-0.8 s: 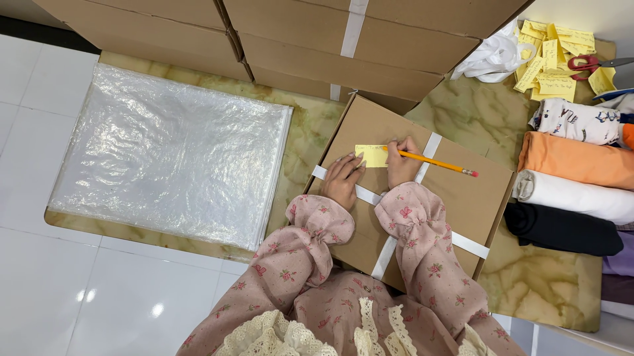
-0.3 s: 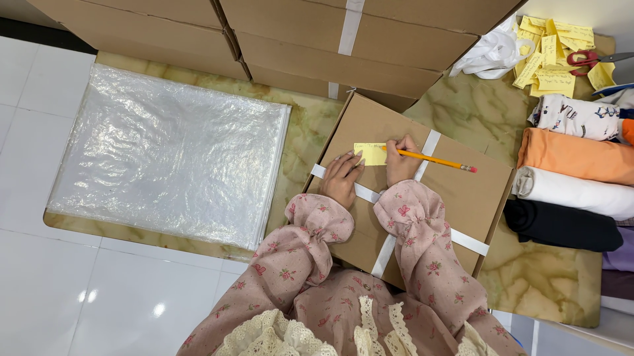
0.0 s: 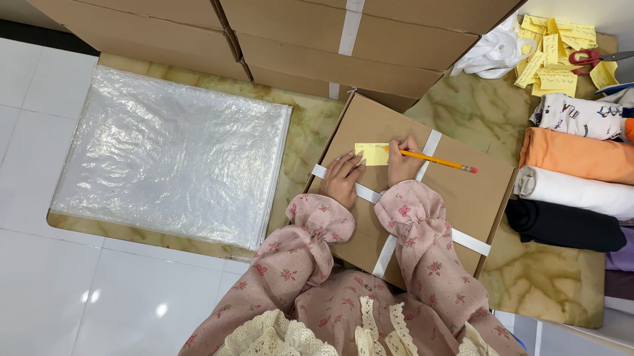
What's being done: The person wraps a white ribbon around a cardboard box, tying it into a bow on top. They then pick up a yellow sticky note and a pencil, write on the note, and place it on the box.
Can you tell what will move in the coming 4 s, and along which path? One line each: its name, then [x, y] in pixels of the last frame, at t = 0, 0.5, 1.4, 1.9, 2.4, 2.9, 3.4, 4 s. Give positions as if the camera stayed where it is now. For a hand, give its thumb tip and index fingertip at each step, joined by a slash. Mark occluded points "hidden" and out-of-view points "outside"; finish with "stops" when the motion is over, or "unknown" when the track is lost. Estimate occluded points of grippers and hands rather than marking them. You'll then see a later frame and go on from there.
orange pencil with eraser: [432, 159] [417, 161] [408, 160] [410, 162] [414, 161] [419, 161] stops
right hand: [396, 142]/[397, 152] [378, 144]/[382, 155] [370, 145]/[374, 156] [374, 146]/[377, 157] [378, 145]/[382, 155] stops

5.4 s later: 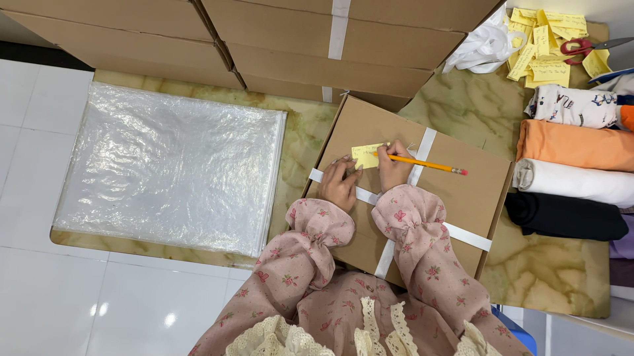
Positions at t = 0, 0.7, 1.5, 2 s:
orange pencil with eraser: [421, 163] [434, 159] stops

